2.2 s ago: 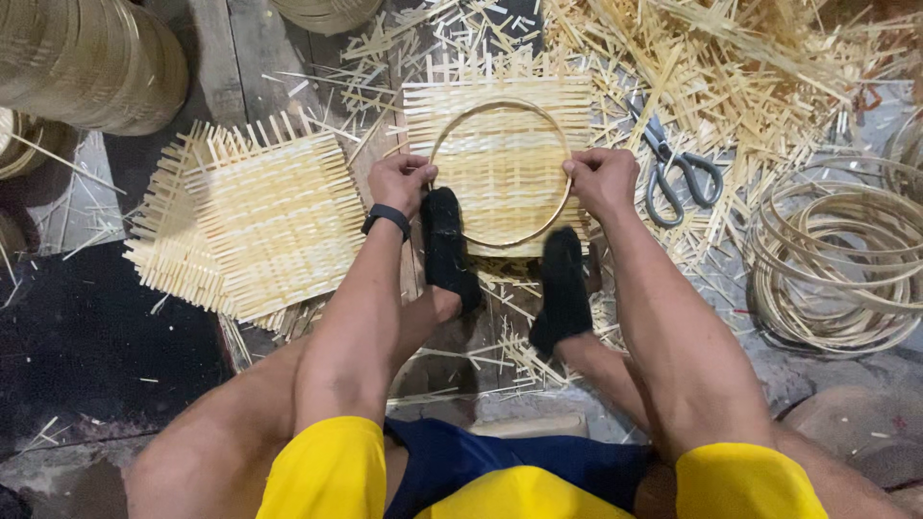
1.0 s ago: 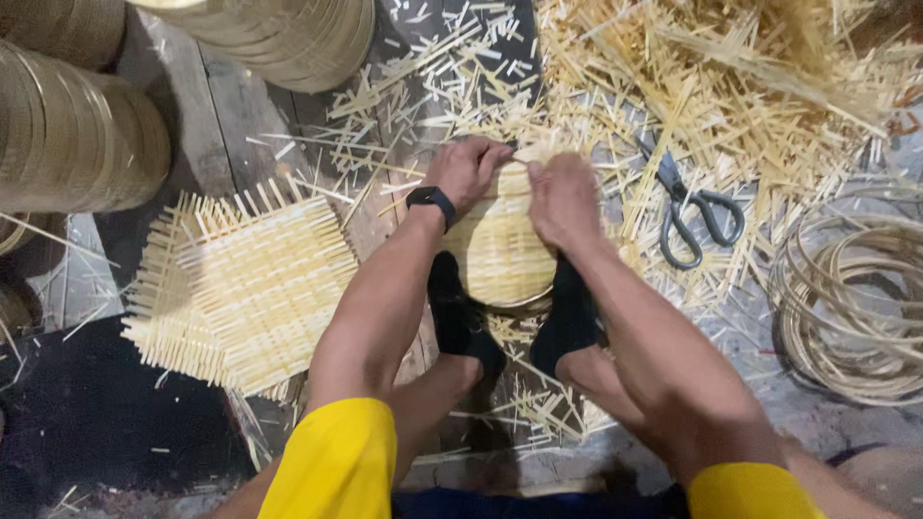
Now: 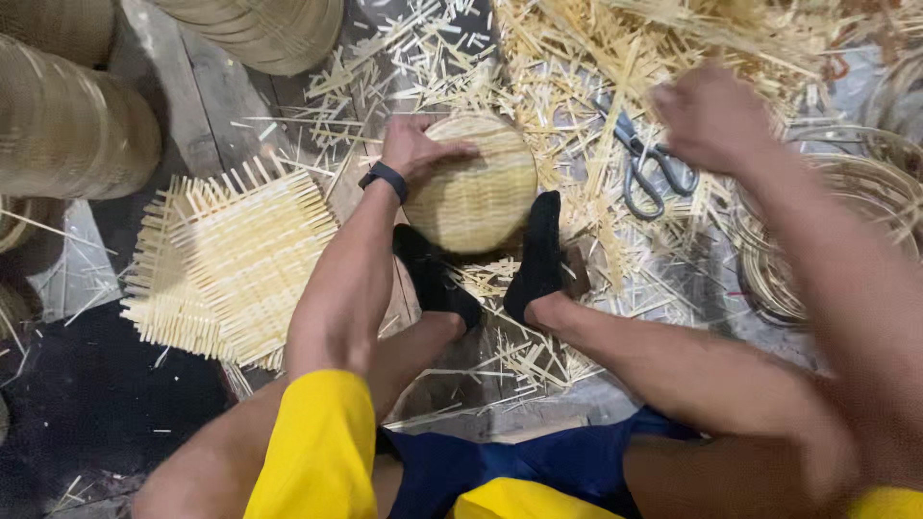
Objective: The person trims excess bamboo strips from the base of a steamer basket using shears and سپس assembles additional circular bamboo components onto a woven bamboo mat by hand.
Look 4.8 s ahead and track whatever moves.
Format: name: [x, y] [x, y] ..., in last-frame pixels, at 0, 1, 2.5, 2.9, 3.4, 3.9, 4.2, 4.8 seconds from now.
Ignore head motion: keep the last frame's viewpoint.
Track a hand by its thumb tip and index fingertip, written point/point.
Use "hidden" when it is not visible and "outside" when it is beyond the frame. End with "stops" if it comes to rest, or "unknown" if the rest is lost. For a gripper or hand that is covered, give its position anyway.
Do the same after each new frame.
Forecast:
large metal shears: [643, 159] [638, 188] [578, 191] [575, 183] [577, 178] [574, 173] [581, 176] [582, 178]
woven bamboo mat: [473, 185] [490, 197] [499, 209] [505, 213] [492, 213] [497, 202] stops
thin bamboo hoop: [470, 186] [489, 204] [496, 206] [504, 207] [494, 212] [500, 200] stops
left hand: [471, 145]/[461, 133] [522, 201]/[454, 166] [531, 227]/[496, 167] [532, 242]/[516, 173] [534, 197]/[470, 168] [537, 220]/[518, 179] [532, 240]/[529, 198] [531, 207]/[478, 165]
right hand: [657, 99]/[683, 123] [652, 227]/[664, 200] [599, 203]/[614, 189] [593, 191]/[610, 186] [589, 193]/[614, 181] [586, 184]/[609, 171] [599, 187]/[616, 176] [591, 199]/[623, 179]

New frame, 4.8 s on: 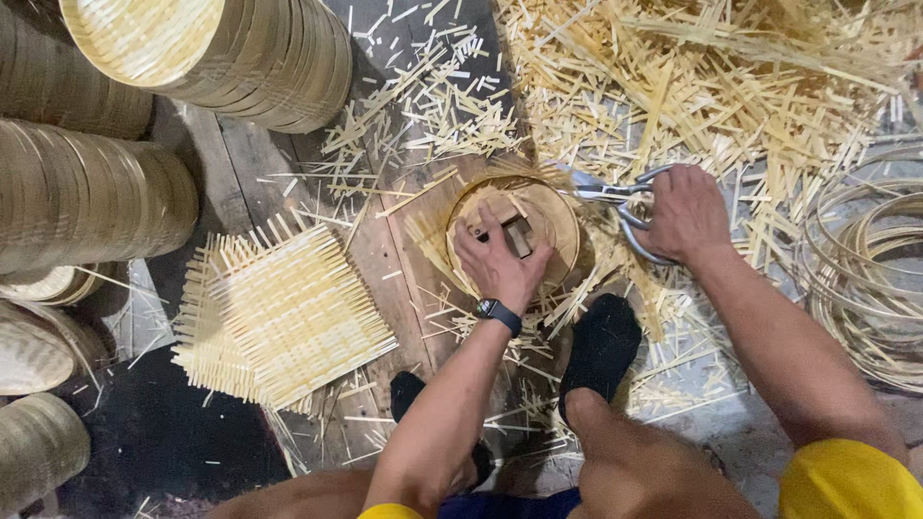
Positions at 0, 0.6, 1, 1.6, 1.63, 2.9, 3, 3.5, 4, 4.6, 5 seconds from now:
large metal shears: [613, 196] [639, 229] [606, 206] [582, 196] [583, 195] [591, 201] [590, 200] [582, 192] [648, 171] [687, 184] [687, 184]
round wooden mold with handle: [513, 235] [510, 234] [517, 239] [516, 244] [514, 243] [514, 248] [514, 248] [512, 243] [514, 245] [516, 260] [515, 256]
woven bamboo mat: [509, 235] [506, 234] [511, 237] [514, 240] [513, 240] [512, 248] [512, 248] [510, 243] [512, 245] [518, 257] [516, 255]
thin bamboo hoop: [513, 235] [510, 235] [515, 239] [516, 244] [514, 243] [512, 250] [512, 248] [510, 243] [512, 245] [518, 257] [516, 255]
left hand: [546, 240]/[482, 199] [542, 239]/[481, 194] [546, 260]/[508, 202] [533, 280]/[535, 211] [533, 279]/[536, 210] [531, 299]/[539, 236] [529, 298]/[540, 236] [548, 273]/[496, 209] [536, 280]/[506, 211] [527, 195]/[516, 188] [469, 213]/[464, 216]
right hand: [623, 221]/[666, 194] [633, 246]/[684, 240] [617, 223]/[650, 215] [608, 213]/[638, 208] [610, 211]/[634, 208] [616, 218]/[649, 208] [609, 215]/[651, 206] [624, 198]/[640, 189] [667, 204]/[701, 198] [573, 236]/[582, 245] [575, 265]/[582, 267]

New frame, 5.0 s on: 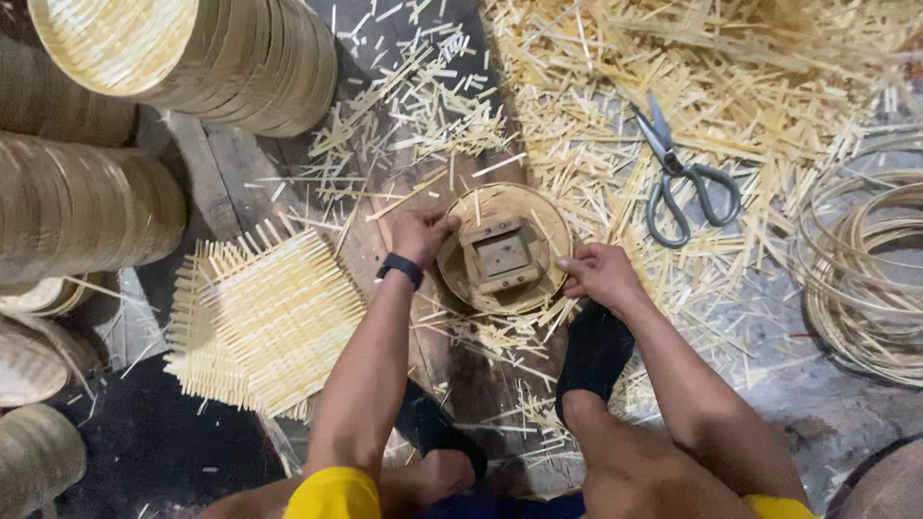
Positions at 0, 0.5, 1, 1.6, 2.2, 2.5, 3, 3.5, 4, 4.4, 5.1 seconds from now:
round wooden mold with handle: [502, 251] [507, 248] [509, 240] [537, 234] [631, 196] [681, 209] [683, 199] [684, 197] [687, 192] [613, 194] [488, 228]
woven bamboo mat: [503, 249] [507, 247] [509, 239] [512, 225] [476, 224] [471, 219] [429, 90] outside outside [112, 1] [112, 1]
thin bamboo hoop: [503, 249] [507, 247] [509, 239] [515, 225] [476, 224] [469, 219] [429, 90] outside outside [112, 1] [112, 1]
left hand: [455, 209]/[450, 212] [443, 233]/[438, 235] [476, 284]/[475, 286] [488, 251]/[478, 221] [404, 202]/[415, 217] [467, 225]/[452, 220] [416, 182]/[428, 164] [146, 50]/[176, 46] [148, 55]/[173, 39] [432, 174]/[425, 144] [325, 357]/[309, 314]
right hand: [562, 259]/[570, 260] [561, 259]/[568, 262] [564, 264]/[568, 272] [523, 255]/[549, 226] [642, 222]/[657, 215] [662, 224]/[721, 199] [669, 218]/[728, 199] [669, 213]/[730, 198] [671, 208]/[731, 191] [660, 192]/[637, 187] [551, 249]/[551, 260]

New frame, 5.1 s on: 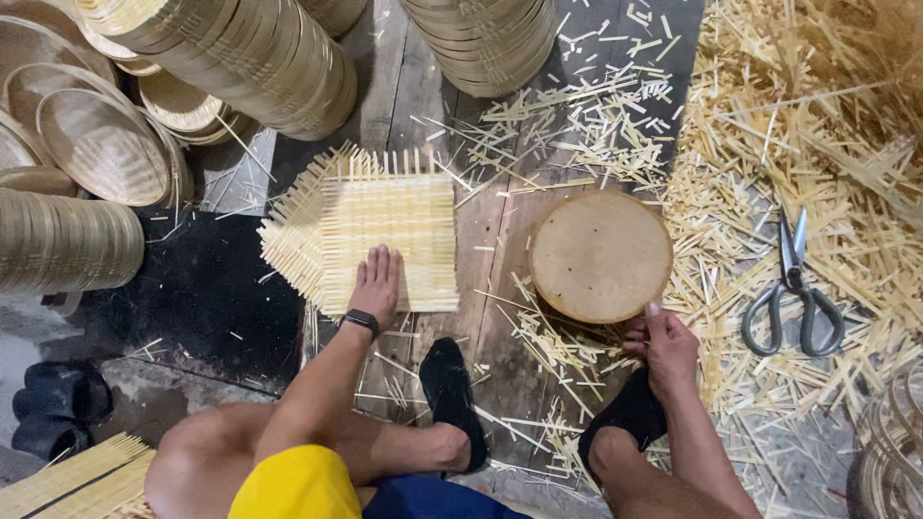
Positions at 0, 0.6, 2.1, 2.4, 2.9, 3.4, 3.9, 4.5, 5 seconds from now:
woven bamboo mat: [387, 241] [636, 251] [628, 245] stops
thin bamboo hoop: hidden hidden hidden [773, 339] [622, 402] [652, 281] [625, 328] [622, 253] [629, 245]
left hand: [389, 290]/[399, 245] [585, 333]/[624, 315] [597, 220]/[588, 191] [671, 229]/[692, 230] [596, 230]/[588, 302] [561, 191]/[580, 216] [588, 201]/[570, 227] [555, 223]/[552, 215] [558, 223]/[552, 215]
right hand: [652, 303]/[640, 315] [684, 282]/[682, 274] outside outside [590, 312]/[610, 306] [838, 276]/[788, 255] [761, 290]/[721, 307] [703, 271]/[713, 261] [705, 258]/[714, 253]

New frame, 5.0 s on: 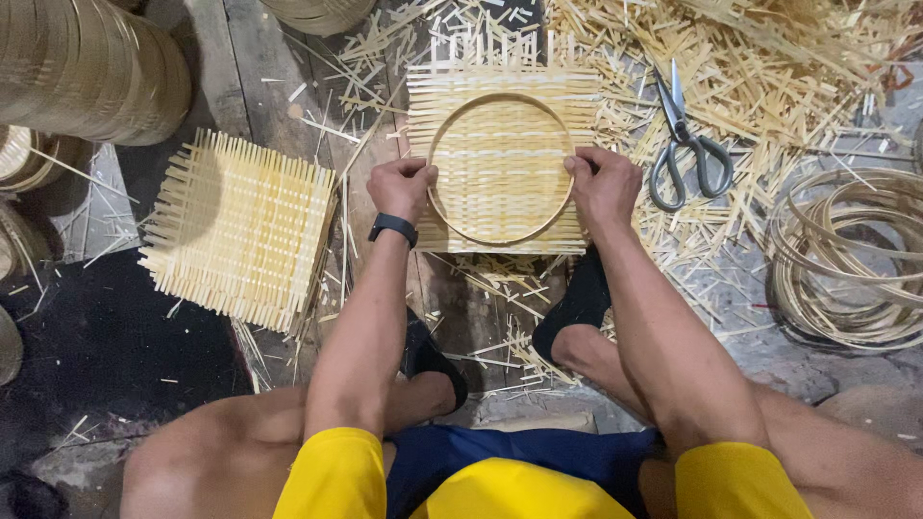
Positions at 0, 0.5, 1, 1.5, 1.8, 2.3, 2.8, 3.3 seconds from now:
woven bamboo mat: [500, 156] [500, 156] [500, 156] [500, 156] [513, 145] [505, 156] [503, 160] [528, 126]
thin bamboo hoop: [502, 169] [500, 173] [500, 173] [500, 171] [509, 162] [503, 163] [500, 168] [522, 130]
left hand: [430, 170]/[421, 163] [432, 173]/[425, 173] [435, 174]/[429, 174] [442, 155]/[429, 143] [502, 97]/[500, 90] [505, 86]/[502, 85] [501, 84]/[480, 111] [510, 167]/[519, 148]
right hand: [570, 157]/[576, 149] [569, 160]/[577, 154] [570, 161]/[578, 160] [529, 191]/[555, 150] [473, 240]/[476, 179] [518, 113]/[542, 95] [536, 87]/[523, 112] [762, 157]/[773, 173]

